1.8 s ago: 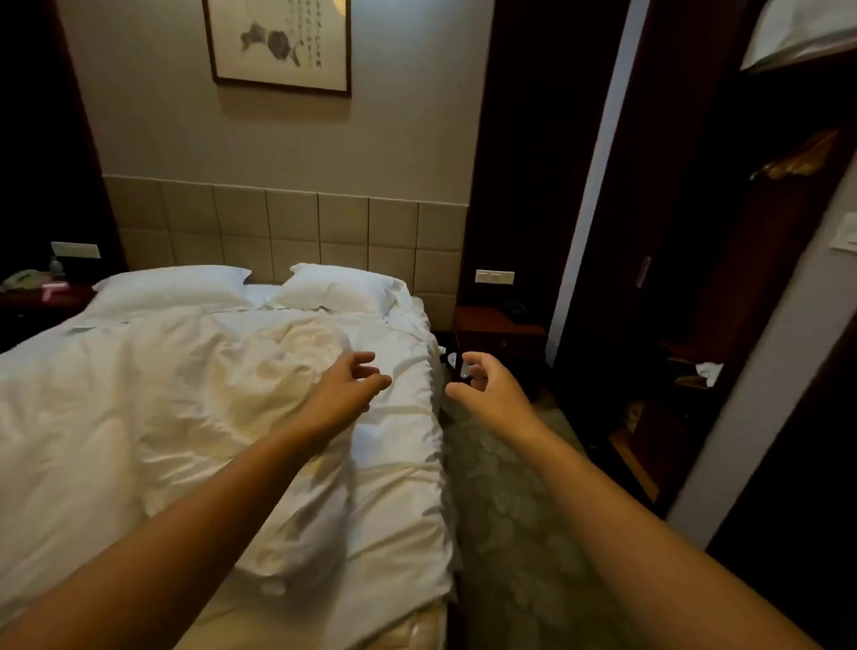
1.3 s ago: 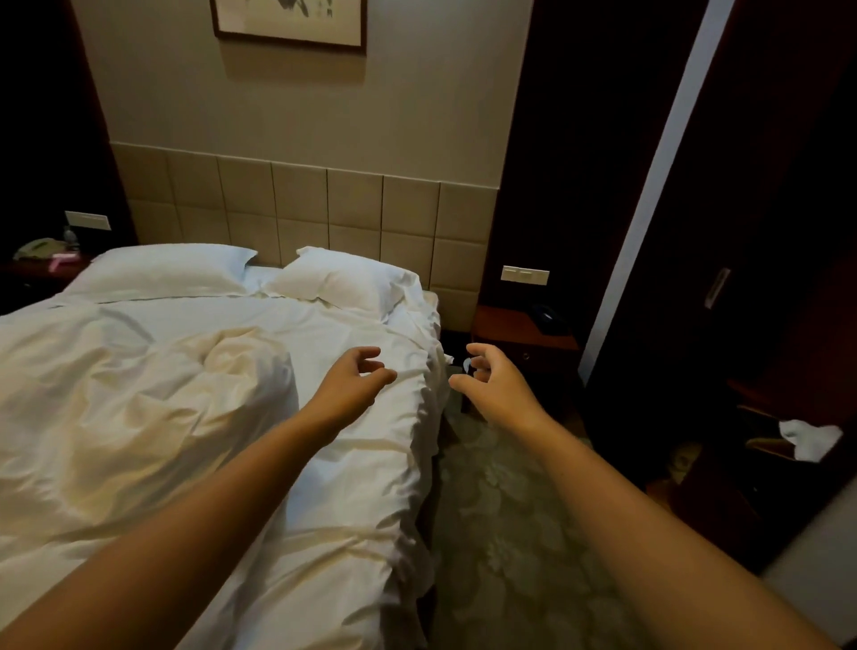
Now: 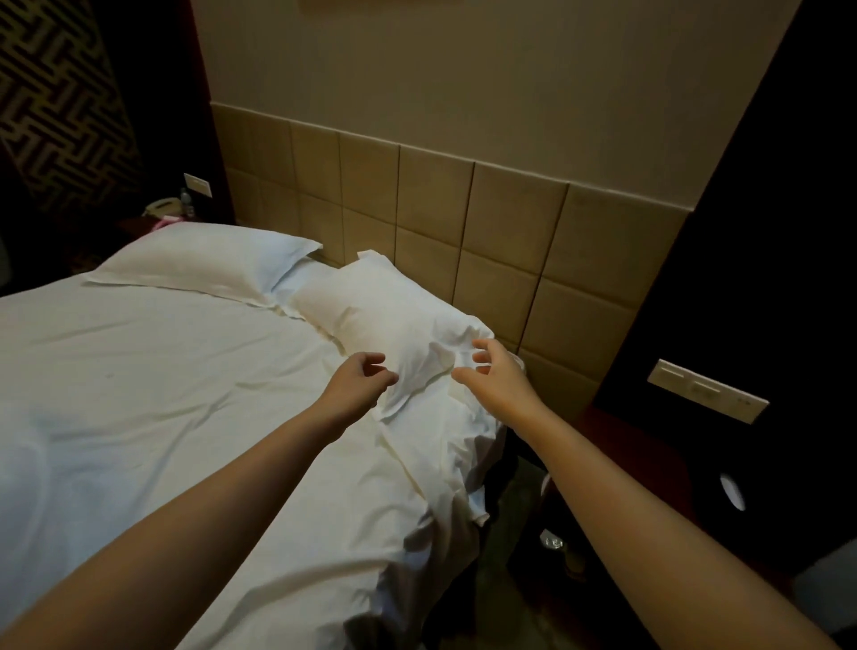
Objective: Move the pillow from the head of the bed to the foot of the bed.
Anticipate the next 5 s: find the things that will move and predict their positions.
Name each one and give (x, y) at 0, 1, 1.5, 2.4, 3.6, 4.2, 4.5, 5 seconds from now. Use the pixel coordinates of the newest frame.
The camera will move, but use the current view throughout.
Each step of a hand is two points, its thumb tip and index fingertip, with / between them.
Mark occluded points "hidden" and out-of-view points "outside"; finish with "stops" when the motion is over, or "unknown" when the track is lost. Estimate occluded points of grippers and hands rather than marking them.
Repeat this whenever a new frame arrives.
white pillow: (388, 322) (388, 322) (384, 312) (389, 294) (315, 412) outside outside outside
left hand: (394, 372)/(383, 357) (385, 281)/(374, 282) (375, 281)/(344, 305) (357, 273)/(356, 286) (118, 391)/(124, 435) unknown
right hand: (452, 365)/(470, 337) (415, 275)/(418, 268) (390, 285)/(406, 284) (396, 253)/(406, 268) (254, 274)/(274, 320) outside outside outside

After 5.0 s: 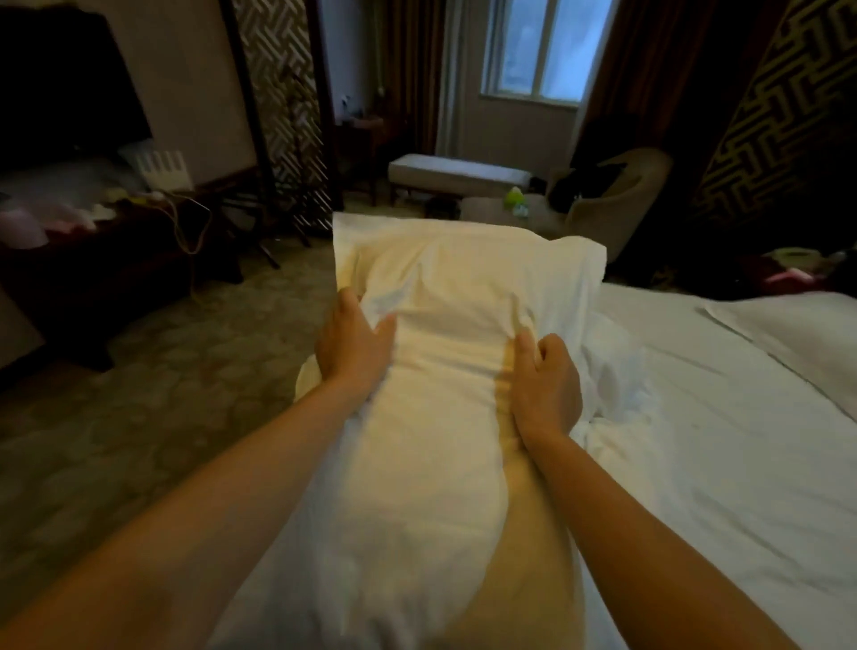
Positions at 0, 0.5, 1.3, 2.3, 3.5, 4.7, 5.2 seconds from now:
white pillow: (442, 415) (422, 400) (399, 460) (399, 460) (399, 460) hidden hidden
left hand: (396, 307)/(367, 301) (423, 391)/(400, 356) (387, 439)/(384, 424) outside outside (323, 148)/(328, 148) (390, 141)/(394, 142)
right hand: (532, 333)/(530, 359) (441, 397)/(459, 372) (423, 452)/(443, 420) outside (26, 237)/(45, 223) (336, 158)/(344, 153) (399, 144)/(407, 141)

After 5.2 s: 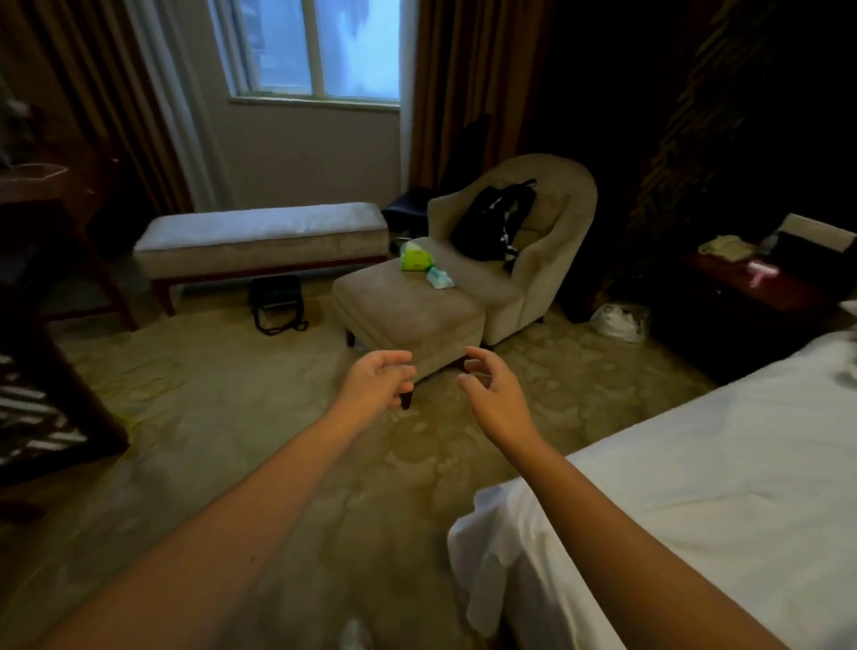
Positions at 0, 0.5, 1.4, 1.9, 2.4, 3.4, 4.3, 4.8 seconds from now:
left hand: (410, 364)/(410, 353) (476, 260)/(480, 258) (647, 194)/(652, 194) (756, 189)/(764, 191) outside outside outside outside
right hand: (461, 371)/(466, 343) (506, 269)/(516, 258) (667, 205)/(679, 201) (769, 205)/(786, 203) outside outside outside outside

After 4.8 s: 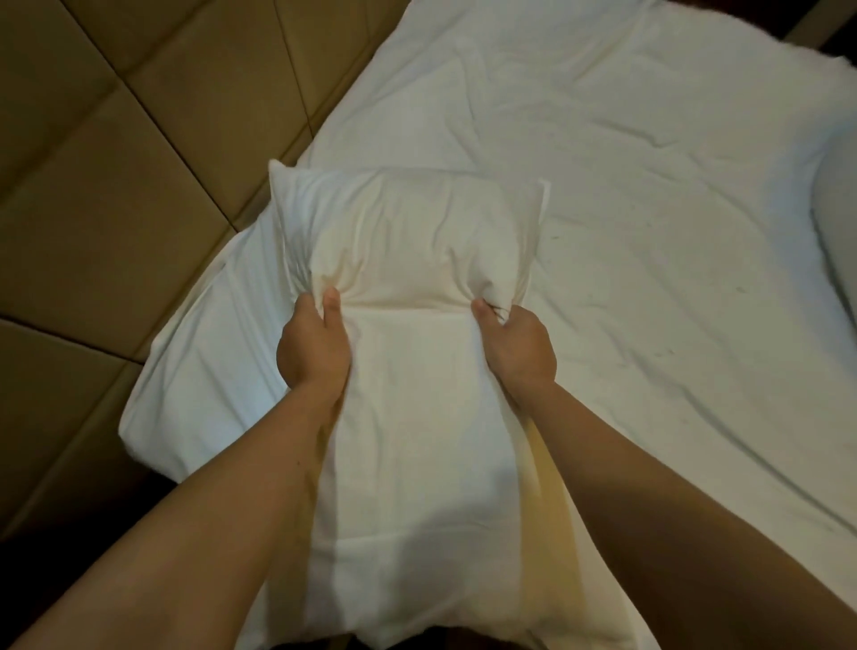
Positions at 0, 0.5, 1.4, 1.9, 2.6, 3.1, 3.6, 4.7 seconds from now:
white pillow: (418, 395) (651, 531) outside outside outside outside outside outside
left hand: (328, 289)/(315, 310) (653, 400)/(596, 406) unknown
right hand: (483, 297)/(488, 329) outside unknown

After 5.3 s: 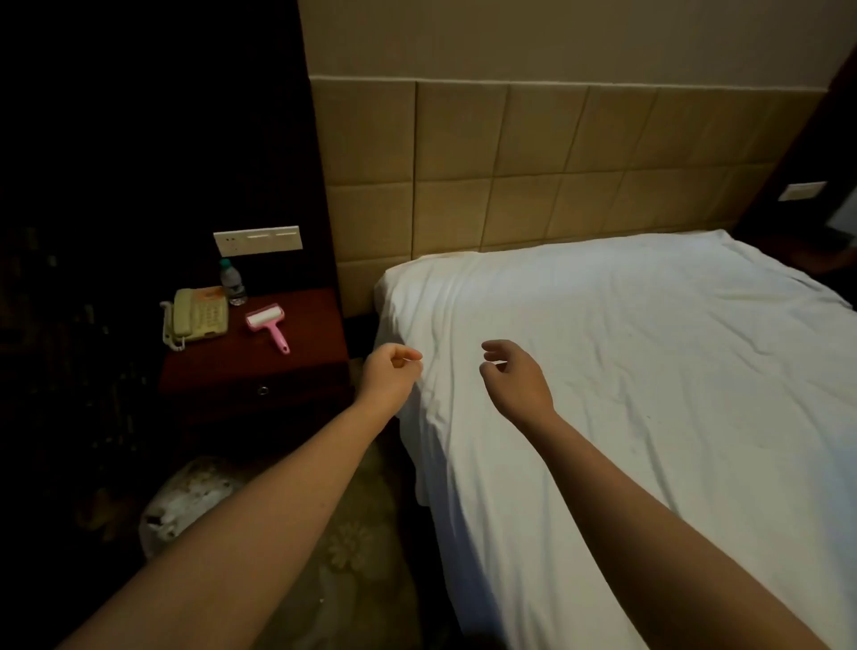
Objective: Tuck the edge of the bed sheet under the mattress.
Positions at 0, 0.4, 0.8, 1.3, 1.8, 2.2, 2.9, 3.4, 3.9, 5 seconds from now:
white bed sheet: (643, 389) (643, 389) (643, 389) (643, 389) (643, 389) (643, 389) (527, 272) (536, 259) (545, 246) (521, 273)
left hand: (415, 361)/(417, 358) (415, 286)/(415, 281) (393, 247)/(393, 243) (381, 206)/(382, 203) (418, 202)/(418, 196) (435, 229)/(438, 225) (440, 252)/(439, 251) (457, 254)/(451, 249) (464, 237)/(456, 246) (433, 263)/(435, 267)
right hand: (490, 363)/(484, 342) (473, 283)/(471, 269) (438, 244)/(437, 233) (416, 208)/(420, 201) (447, 199)/(450, 197) (456, 228)/(458, 227) (463, 260)/(463, 257) (473, 233)/(471, 233) (477, 222)/(475, 225) (451, 264)/(454, 274)

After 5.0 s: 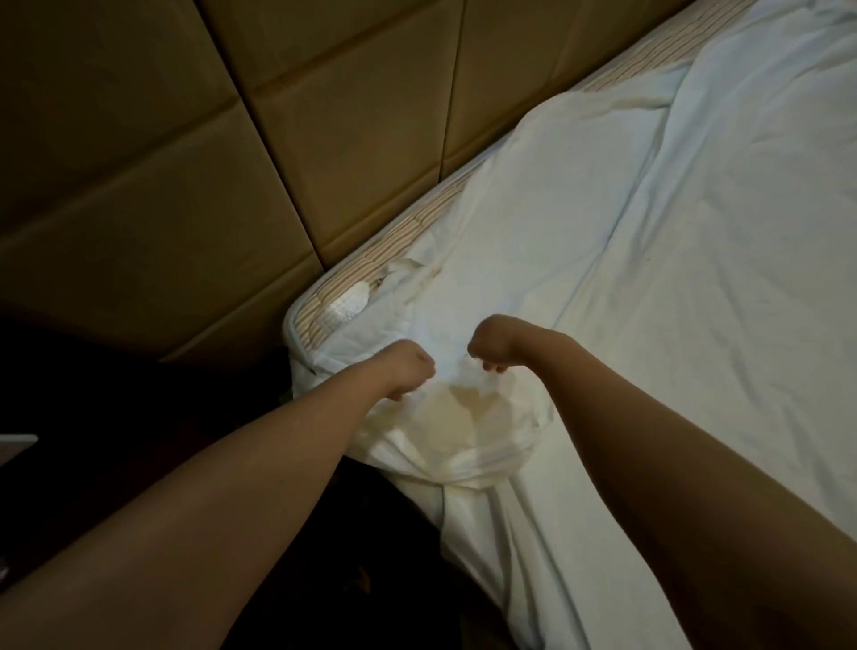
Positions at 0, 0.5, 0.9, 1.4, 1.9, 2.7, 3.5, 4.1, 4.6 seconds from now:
white bed sheet: (723, 295) (723, 295) (723, 295) (723, 295) (723, 295) (711, 371) (617, 216) (484, 200) (408, 267)
white mattress pad: (516, 228) (516, 228) (477, 247) (477, 234) stops
left hand: (434, 366)/(439, 370) (397, 368)/(369, 333) (343, 339)/(329, 335) (326, 312)/(316, 301) (459, 346)/(461, 336) (524, 449)/(490, 387) (262, 262)/(265, 261) (253, 274)/(254, 272) (254, 268)/(260, 257)
right hand: (475, 349)/(483, 359) (403, 318)/(411, 321) (348, 275)/(364, 283) (351, 277)/(349, 266) (494, 317)/(493, 304) (515, 393)/(540, 384) (403, 171)/(409, 185) (362, 210)/(364, 235) (354, 245)/(338, 251)

